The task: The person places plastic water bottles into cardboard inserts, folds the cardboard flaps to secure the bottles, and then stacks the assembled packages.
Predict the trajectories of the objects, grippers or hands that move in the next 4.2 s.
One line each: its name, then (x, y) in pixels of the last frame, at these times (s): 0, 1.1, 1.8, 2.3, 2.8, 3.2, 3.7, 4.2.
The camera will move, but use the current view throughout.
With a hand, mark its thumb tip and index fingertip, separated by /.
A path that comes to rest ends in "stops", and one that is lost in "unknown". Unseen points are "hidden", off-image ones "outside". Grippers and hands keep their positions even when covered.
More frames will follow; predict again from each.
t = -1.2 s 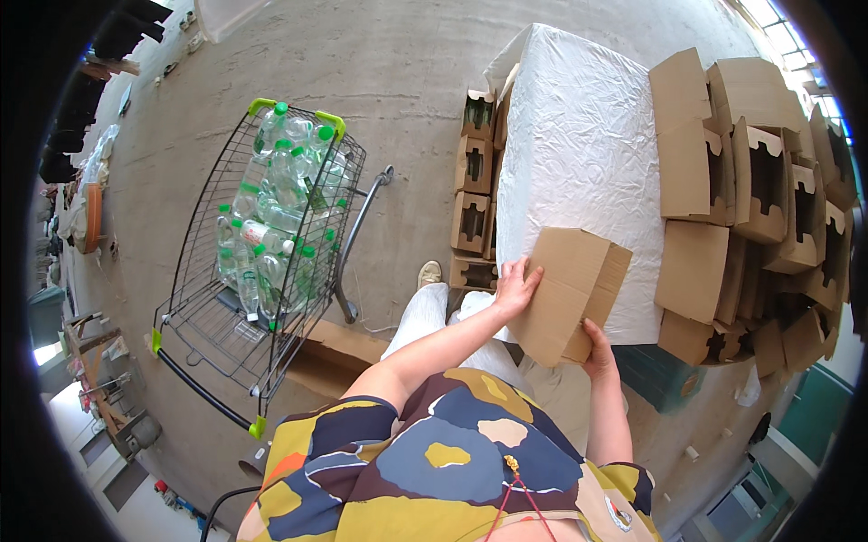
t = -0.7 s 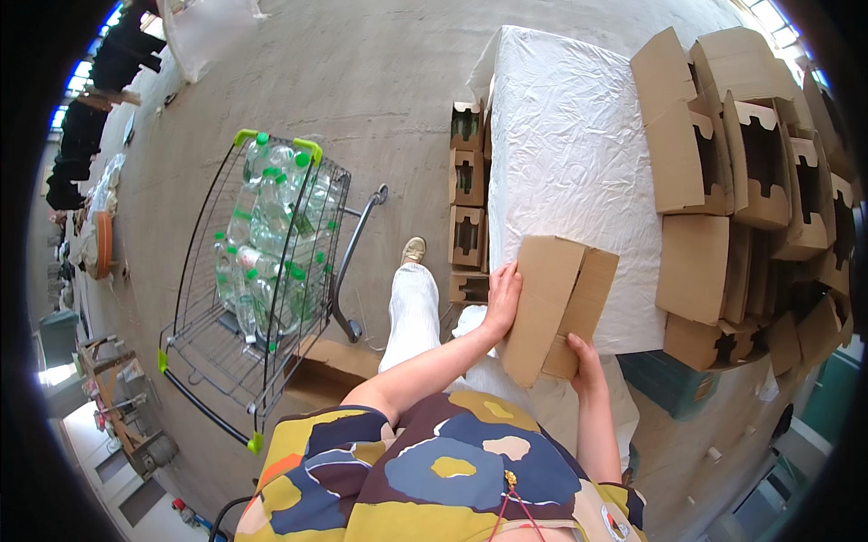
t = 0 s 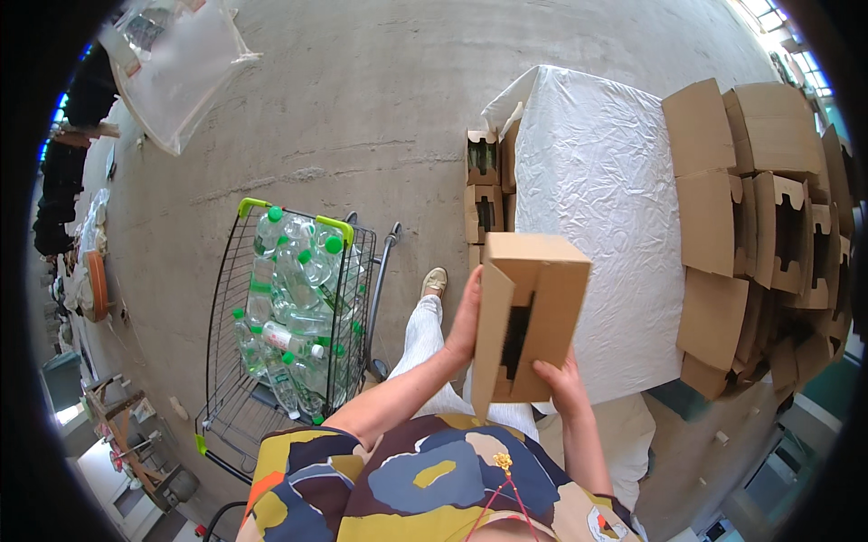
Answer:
brown cardboard package containing bottles: (529, 318) (462, 181) (500, 165) (495, 162) (492, 159) (490, 161) (477, 161) (460, 164)
left hand: (477, 284)/(488, 267) (430, 170)/(448, 178) (472, 150)/(479, 159) (468, 149)/(475, 157) (474, 155)/(486, 161) (471, 155)/(487, 163) (460, 159)/(470, 166) (455, 160)/(466, 166)
right hand: (535, 365)/(551, 322) (476, 179)/(490, 168) (512, 164)/(519, 169) (512, 162)/(518, 166) (501, 161)/(512, 156) (500, 166)/(511, 156) (491, 162)/(498, 155) (494, 146)/(493, 156)

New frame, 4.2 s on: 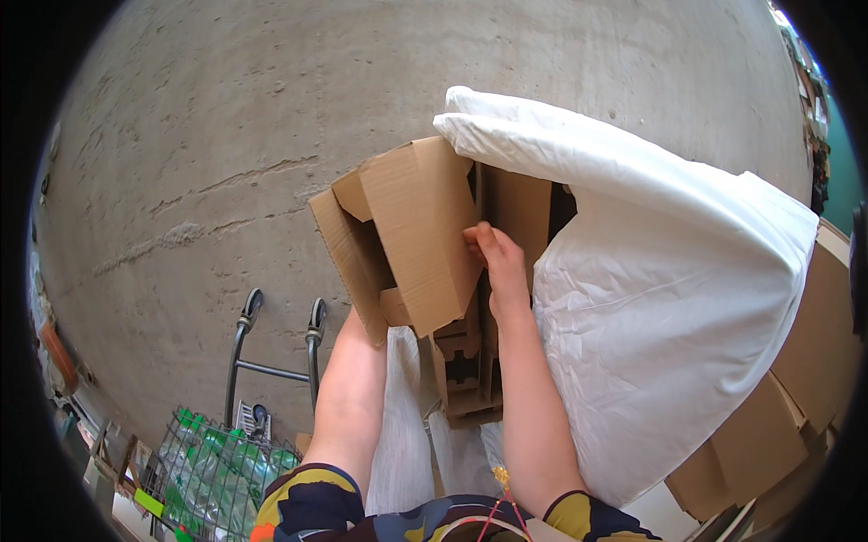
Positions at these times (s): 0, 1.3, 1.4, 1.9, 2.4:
brown cardboard package containing bottles: (400, 237) (423, 219) (431, 212) (456, 212) (455, 215)
left hand: (390, 211)/(413, 213) (386, 198)/(413, 196) (390, 188)/(416, 190) (401, 184)/(410, 175) (411, 203)/(398, 199)
right hand: (472, 229)/(467, 229) (464, 178)/(440, 191) (470, 180)/(447, 190) (511, 210)/(497, 208) (490, 215)/(509, 204)

